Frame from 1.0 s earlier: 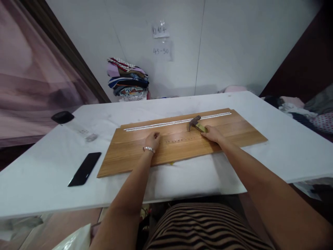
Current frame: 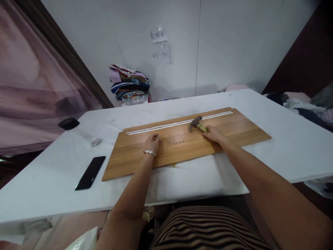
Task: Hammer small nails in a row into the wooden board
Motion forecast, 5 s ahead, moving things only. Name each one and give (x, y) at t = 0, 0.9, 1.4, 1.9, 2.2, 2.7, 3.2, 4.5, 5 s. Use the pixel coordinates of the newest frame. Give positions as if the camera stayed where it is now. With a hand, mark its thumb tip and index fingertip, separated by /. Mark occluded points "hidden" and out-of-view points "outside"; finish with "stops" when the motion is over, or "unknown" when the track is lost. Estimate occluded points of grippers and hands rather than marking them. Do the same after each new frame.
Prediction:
claw hammer with yellow and black handle: (204, 129) (201, 128) (202, 129) (202, 129) (202, 129) (202, 129) (203, 129) (213, 143) (206, 145)
small metal nail: (158, 135) (187, 131) (193, 136) (193, 136) (194, 136) (195, 135) (195, 135) (193, 140) (193, 140)
left hand: (158, 137)/(159, 135) (187, 132)/(184, 133) (188, 136)/(190, 137) (189, 136)/(190, 137) (189, 137)/(191, 138) (189, 137)/(191, 138) (190, 138)/(192, 139) (163, 136)/(164, 137) (169, 143)/(170, 144)
right hand: (203, 134)/(205, 132) (202, 133)/(203, 131) (201, 133)/(203, 131) (201, 133)/(203, 131) (201, 134)/(203, 131) (202, 134)/(203, 131) (202, 134)/(203, 132) (207, 141)/(209, 144) (200, 143)/(207, 148)

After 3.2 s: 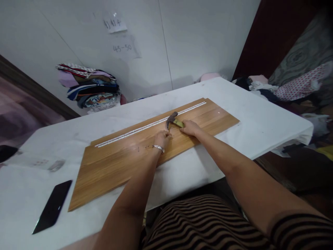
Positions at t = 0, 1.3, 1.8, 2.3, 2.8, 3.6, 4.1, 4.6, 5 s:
claw hammer with yellow and black handle: (181, 124) (190, 138) (184, 141) stops
small metal nail: (170, 134) (165, 142) stops
left hand: (170, 136)/(172, 137) (141, 141)/(143, 141) (148, 146)/(150, 147) (148, 146)/(149, 147) (147, 146)/(148, 147) (147, 146)/(148, 147) (148, 146)/(148, 147) (145, 148)/(148, 148) (144, 147)/(147, 147)
right hand: (181, 129)/(182, 127) (183, 138)/(187, 139) (177, 141)/(185, 145) stops

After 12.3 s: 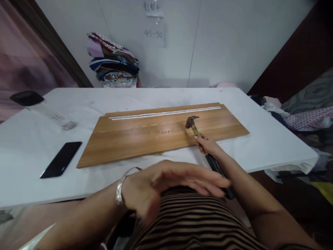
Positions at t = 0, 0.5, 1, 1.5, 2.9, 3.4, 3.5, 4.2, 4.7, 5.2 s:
claw hammer with yellow and black handle: (199, 137) (194, 134) (191, 134) stops
left hand: (167, 198)/(203, 181) (139, 122)/(138, 121) (142, 124)/(138, 125) stops
right hand: (192, 136)/(198, 141) (187, 134)/(194, 139) (185, 134)/(191, 139) stops

